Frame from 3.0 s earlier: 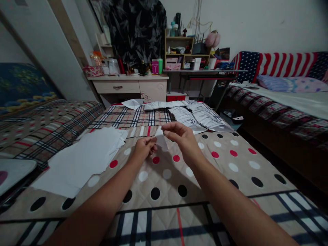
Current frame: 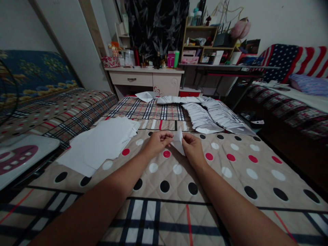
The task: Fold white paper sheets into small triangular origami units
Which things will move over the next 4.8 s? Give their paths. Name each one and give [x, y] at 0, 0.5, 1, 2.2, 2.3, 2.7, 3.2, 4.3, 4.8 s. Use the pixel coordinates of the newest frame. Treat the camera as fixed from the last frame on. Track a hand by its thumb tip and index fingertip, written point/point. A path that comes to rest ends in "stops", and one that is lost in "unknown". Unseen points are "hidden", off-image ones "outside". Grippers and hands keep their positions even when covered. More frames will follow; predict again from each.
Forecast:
small folded white paper unit: [178, 142] [179, 144] [178, 147] [174, 137] [173, 137] [172, 139] [172, 136] [174, 136] [172, 140]
left hand: [173, 139]/[174, 134] [181, 154]/[186, 145] [182, 158]/[182, 147] [176, 138]/[171, 139] [175, 137]/[171, 137] [175, 138]/[176, 135] [172, 134]/[170, 135] [176, 143]/[174, 139] [176, 138]/[175, 133]
right hand: [177, 138]/[176, 137] [179, 143]/[178, 137] [176, 144]/[174, 136] [179, 136]/[173, 137] [176, 138]/[172, 137] [174, 141]/[172, 140] [172, 143]/[175, 131] [175, 139]/[177, 143] [175, 141]/[177, 145]

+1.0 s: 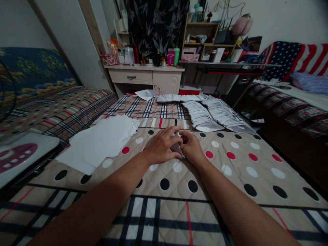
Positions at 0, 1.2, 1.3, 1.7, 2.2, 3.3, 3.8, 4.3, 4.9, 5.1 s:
small folded white paper unit: [178, 146] [174, 136] [173, 135] [172, 137] [172, 135] [174, 135] [173, 138] [171, 141] [174, 138] [178, 133]
left hand: [182, 157]/[182, 145] [176, 136]/[171, 137] [175, 135]/[171, 136] [175, 136]/[176, 133] [172, 132]/[170, 133] [176, 142]/[174, 137] [177, 136]/[175, 132] [175, 134]/[174, 134] [178, 136]/[176, 133] [180, 137]/[176, 138]
right hand: [176, 142]/[174, 134] [179, 134]/[173, 135] [176, 136]/[172, 135] [174, 139]/[172, 139] [172, 142]/[175, 129] [175, 137]/[177, 141] [175, 139]/[177, 143] [172, 139]/[177, 147] [174, 137]/[180, 141] [179, 134]/[185, 137]

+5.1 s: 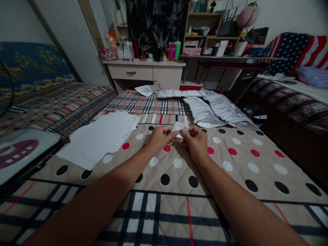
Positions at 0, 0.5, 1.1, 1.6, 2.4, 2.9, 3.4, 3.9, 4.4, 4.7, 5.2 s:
small folded white paper unit: [178, 128] [177, 134] [179, 128] [179, 127] [174, 141] [175, 130] [176, 133] stops
left hand: [181, 133]/[177, 134] [176, 132]/[171, 135] [184, 139]/[179, 134] [178, 132]/[175, 139] [176, 130]/[171, 139] [173, 129]/[174, 126] [176, 131]/[173, 130] [176, 131]/[177, 130] [174, 133]/[174, 132] [173, 133]/[174, 132] [166, 132]/[168, 131]
right hand: [179, 129]/[186, 133] [178, 129]/[181, 142] [181, 127]/[184, 142] [180, 128]/[180, 140] [175, 133]/[179, 144] [181, 129]/[180, 127] [182, 129]/[180, 128] [178, 133]/[176, 133] [178, 135]/[174, 134] [178, 135]/[175, 133] [183, 134]/[180, 133]

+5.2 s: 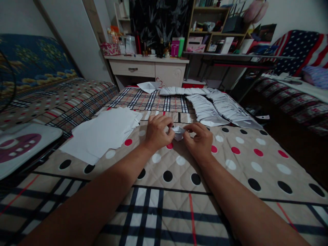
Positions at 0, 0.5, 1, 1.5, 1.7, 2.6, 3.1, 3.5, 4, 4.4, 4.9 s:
small folded white paper unit: [178, 133] [180, 132] [179, 131] [175, 131] [174, 131] [177, 129] [178, 129] [178, 128] [178, 127] [177, 125] [173, 126]
left hand: [170, 129]/[171, 128] [174, 134]/[174, 134] [173, 135]/[171, 133] [173, 137]/[174, 118] [172, 135]/[173, 124] [177, 132]/[174, 121] [175, 126]/[172, 126] [176, 126]/[170, 118] [177, 126]/[174, 127] [174, 120]/[174, 125] [180, 127]/[173, 123]
right hand: [187, 132]/[183, 130] [189, 131]/[186, 129] [191, 133]/[186, 128] [182, 136]/[181, 139] [182, 136]/[181, 137] [181, 132]/[182, 133] [183, 131]/[183, 131] [183, 131]/[184, 131] [178, 131]/[182, 129] [183, 127]/[185, 125] [180, 129]/[180, 130]

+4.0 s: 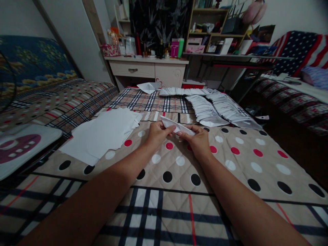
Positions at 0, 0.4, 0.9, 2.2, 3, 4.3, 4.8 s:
small folded white paper unit: [178, 128] [178, 124] [173, 125] [176, 125] [211, 120] [211, 120] [209, 118]
left hand: [176, 126]/[174, 128] [173, 120]/[173, 126] [180, 127]/[173, 123] [165, 123]/[171, 117] [177, 129]/[180, 119] [177, 131]/[180, 123] [147, 117]/[148, 111]
right hand: [177, 132]/[181, 129] [182, 127]/[185, 125] [179, 129]/[180, 130] [187, 127]/[183, 125] [221, 123]/[219, 119] [203, 126]/[207, 121] [204, 126]/[204, 126]

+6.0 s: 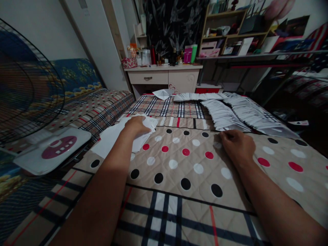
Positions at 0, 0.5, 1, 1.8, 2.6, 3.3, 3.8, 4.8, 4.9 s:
white paper sheet: [132, 133] [140, 124] [186, 130] [197, 129] [195, 133] [194, 138] [195, 139] [198, 135] [198, 135]
left hand: [149, 131]/[145, 119] [148, 113]/[148, 111] [168, 112]/[164, 113] [181, 137]/[182, 133] [183, 137]/[180, 134] [183, 124]/[180, 128] [182, 125]/[181, 126] [182, 125]/[182, 123] [182, 125]/[182, 123]
right hand: [222, 133]/[223, 133] [222, 129]/[222, 131] [204, 137]/[222, 112] [205, 135]/[206, 138] [205, 138]/[209, 138] [209, 131]/[209, 136] [214, 129]/[214, 129] [216, 127]/[218, 129] [216, 127]/[218, 129]

